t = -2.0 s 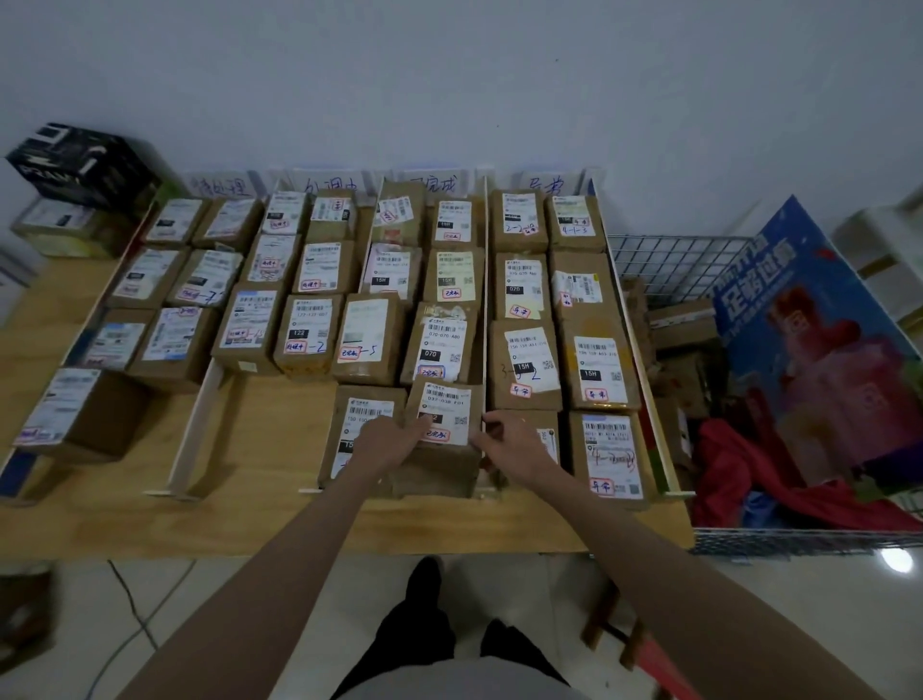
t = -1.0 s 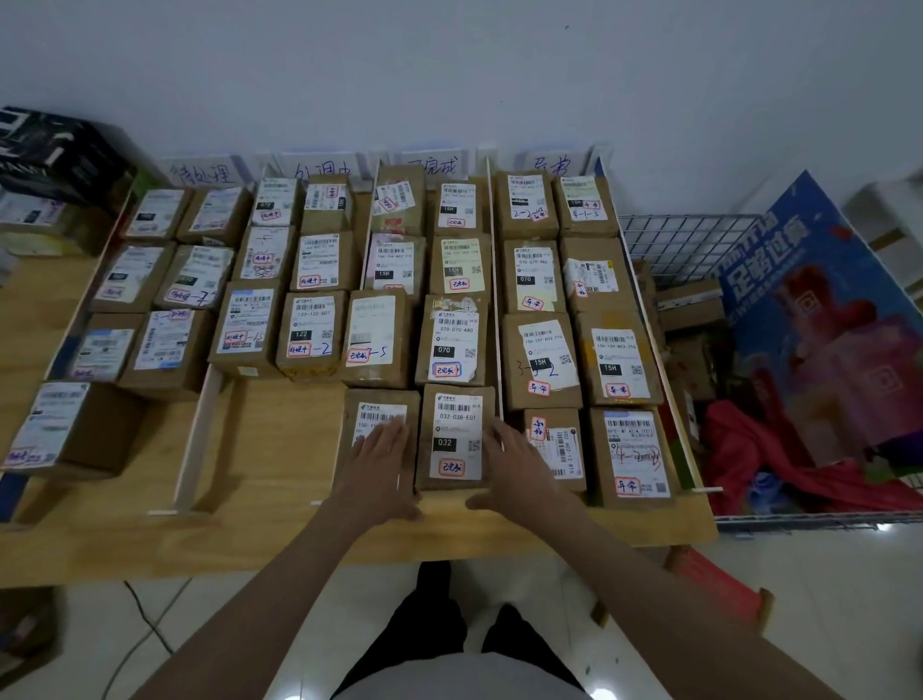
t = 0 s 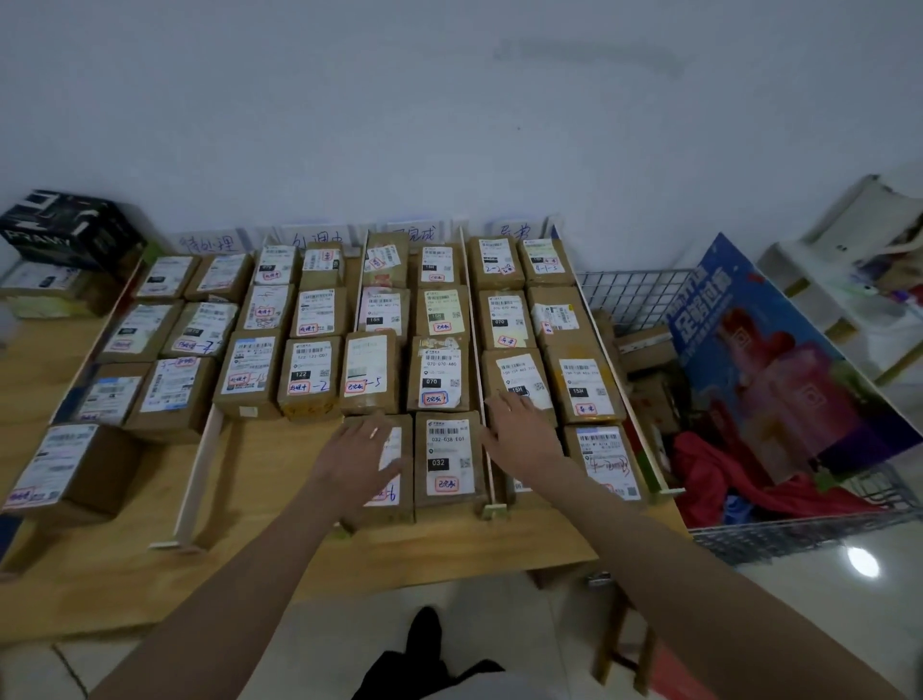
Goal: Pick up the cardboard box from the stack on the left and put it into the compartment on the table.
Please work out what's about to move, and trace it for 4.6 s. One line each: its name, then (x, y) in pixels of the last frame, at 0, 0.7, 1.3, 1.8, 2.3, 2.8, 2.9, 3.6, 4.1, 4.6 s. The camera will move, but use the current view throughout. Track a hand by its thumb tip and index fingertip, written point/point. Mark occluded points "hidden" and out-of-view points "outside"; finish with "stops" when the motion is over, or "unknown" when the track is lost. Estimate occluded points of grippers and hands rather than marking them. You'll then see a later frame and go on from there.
black PRAMY box: (68, 229) (68, 229) (68, 229) (68, 229) (68, 229) (71, 227) (71, 227) outside outside outside
left hand: (404, 451)/(391, 413) (137, 448)/(116, 425) outside outside outside (8, 217)/outside (12, 222)/(4, 232) outside outside outside
right hand: (485, 423)/(490, 405) (265, 401)/(277, 366) outside/(4, 395) outside (17, 254)/(49, 246) (75, 225)/(98, 242) (80, 228)/(95, 244) outside/(3, 270) outside outside

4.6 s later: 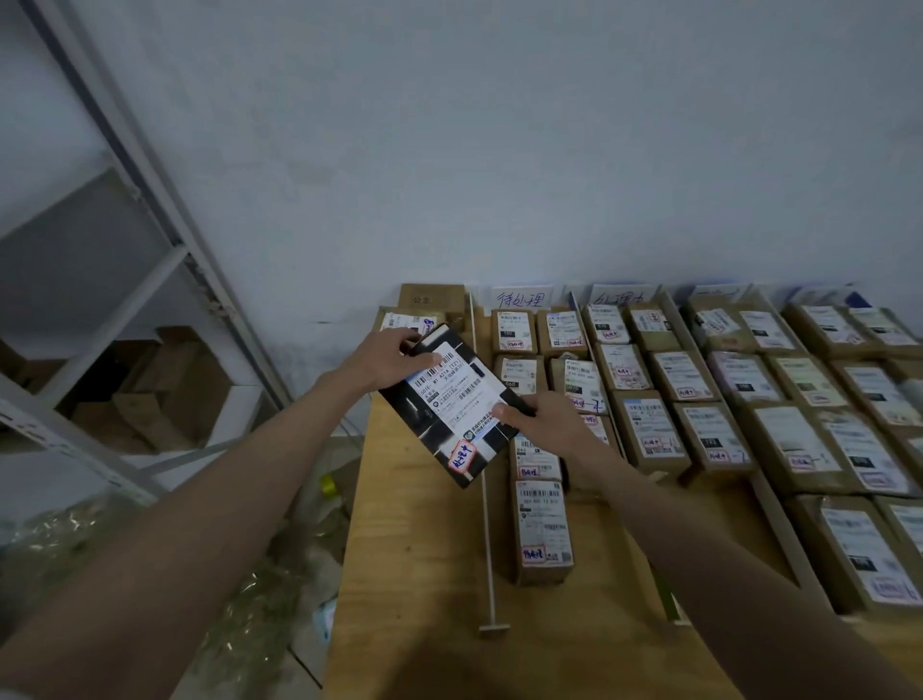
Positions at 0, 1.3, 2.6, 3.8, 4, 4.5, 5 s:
black PRAMY box: (453, 403) (744, 515) (685, 525) (688, 513) stops
yellow-taped cardboard box with 010 label: (408, 323) (408, 323) (408, 323) (408, 323) (408, 323) (408, 323) (414, 347)
left hand: (440, 357)/(423, 343) (647, 515)/(617, 488) (652, 557)/(623, 541) (392, 404)/(375, 400) (380, 372)/(365, 369) (385, 333)/(375, 332) (398, 345)/(387, 330)
right hand: (496, 406)/(513, 432) (800, 549)/(811, 590) (727, 548)/(748, 580) (498, 383)/(508, 371) (470, 362)/(478, 349) (436, 335)/(437, 331) (433, 373)/(427, 357)

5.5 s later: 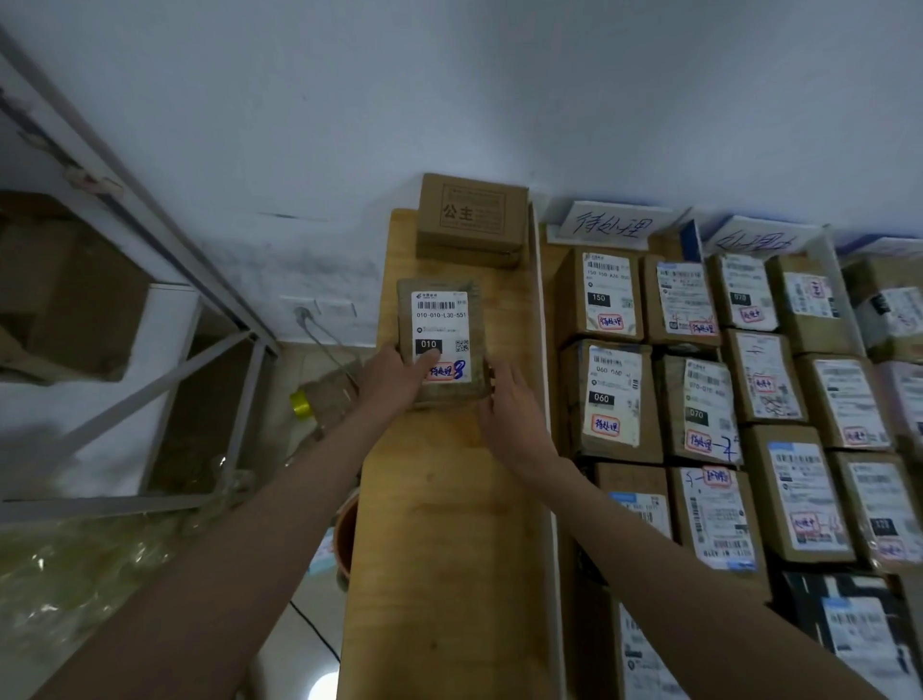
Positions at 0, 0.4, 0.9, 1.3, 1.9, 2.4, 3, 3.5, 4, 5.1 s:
yellow-taped cardboard box with 010 label: (441, 341) (437, 361) (505, 376) (670, 497) outside outside (761, 685) (742, 697) (742, 685) (742, 685)
left hand: (436, 348)/(415, 351) (430, 370)/(407, 376) (512, 398)/(466, 413) (706, 549)/(636, 546) outside outside outside outside/(745, 698) outside/(711, 681) outside
right hand: (483, 394)/(482, 360) (529, 399)/(533, 362) (714, 448)/(721, 408) (916, 588)/(907, 534) outside outside outside/(903, 689) outside/(886, 697) outside/(878, 694) outside/(903, 657)

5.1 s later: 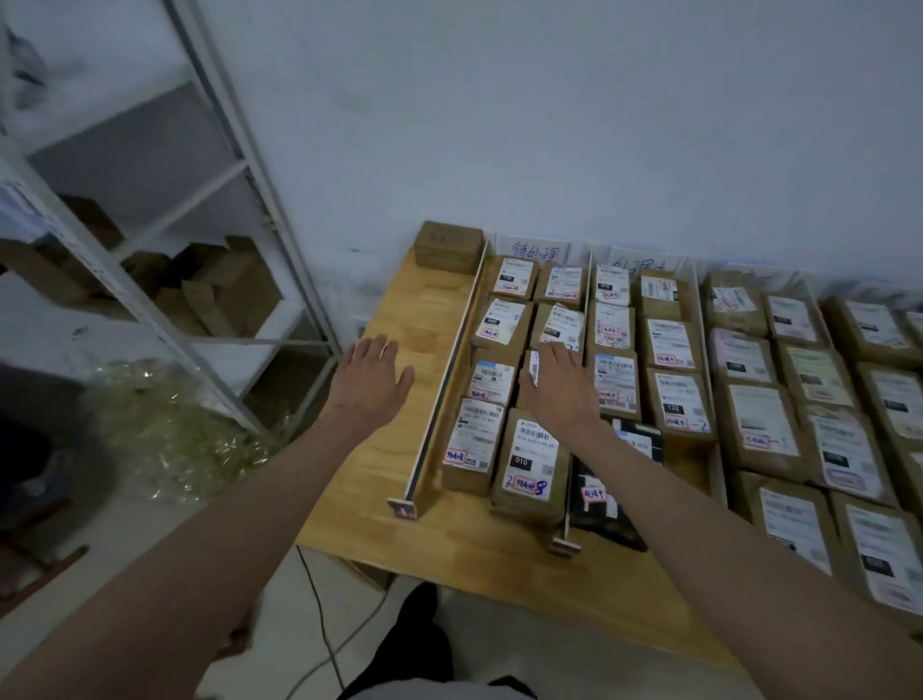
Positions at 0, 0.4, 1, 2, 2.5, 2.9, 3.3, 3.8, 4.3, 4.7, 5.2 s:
brown cardboard box with printed characters on one side: (448, 245) (448, 245) (448, 245) (442, 260) (447, 265) (424, 285) (396, 266) (366, 359) (431, 362) (465, 360) (557, 374)
left hand: (409, 365)/(392, 340) (380, 323)/(366, 306) (400, 244)/(394, 234) (415, 269)/(407, 267) (419, 258)/(422, 273) (397, 283)/(408, 290) (378, 258)/(383, 277) (337, 328)/(358, 320) (385, 322)/(374, 303) (435, 355)/(442, 348) (474, 352)/(474, 335)
right hand: (526, 367)/(537, 345) (467, 325)/(480, 310) (453, 253)/(465, 249) (434, 275)/(456, 260) (432, 260)/(453, 275) (406, 282)/(448, 285) (403, 252)/(395, 267) (387, 299)/(417, 272) (424, 359)/(449, 368) (447, 370)/(472, 391) (554, 387)/(563, 407)

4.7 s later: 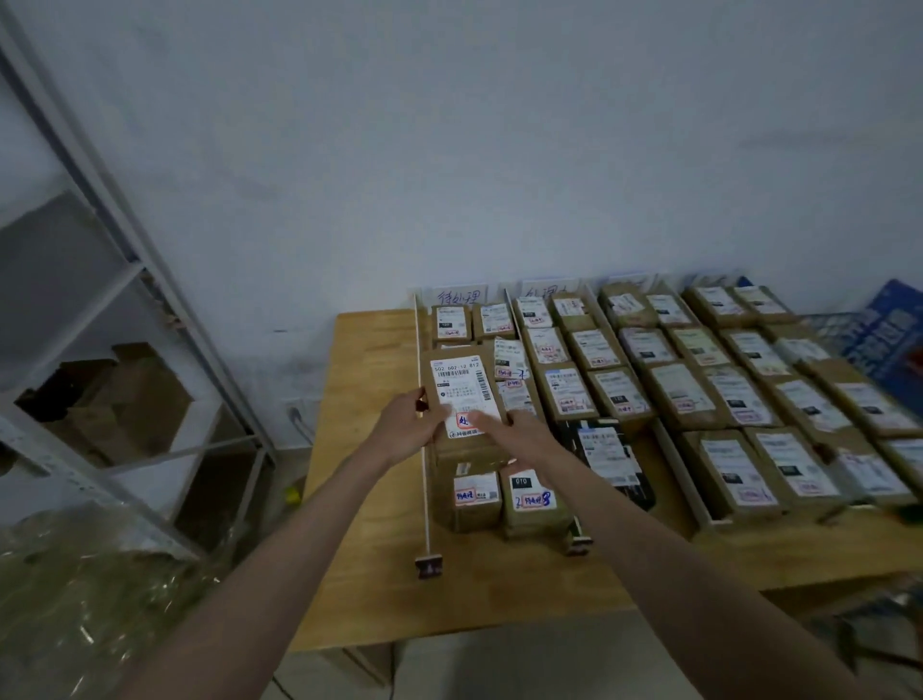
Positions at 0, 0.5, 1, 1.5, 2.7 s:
brown cardboard box with printed characters on one side: (466, 400) (544, 392) (702, 442) (697, 449) (675, 450)
left hand: (451, 400)/(449, 394) (480, 389)/(469, 376) (596, 438)/(574, 424) (628, 476)/(603, 458) (636, 495)/(599, 451)
right hand: (467, 410)/(483, 425) (555, 400)/(562, 416) (712, 446)/(715, 467) (697, 454)/(705, 478) (681, 490)/(681, 461)

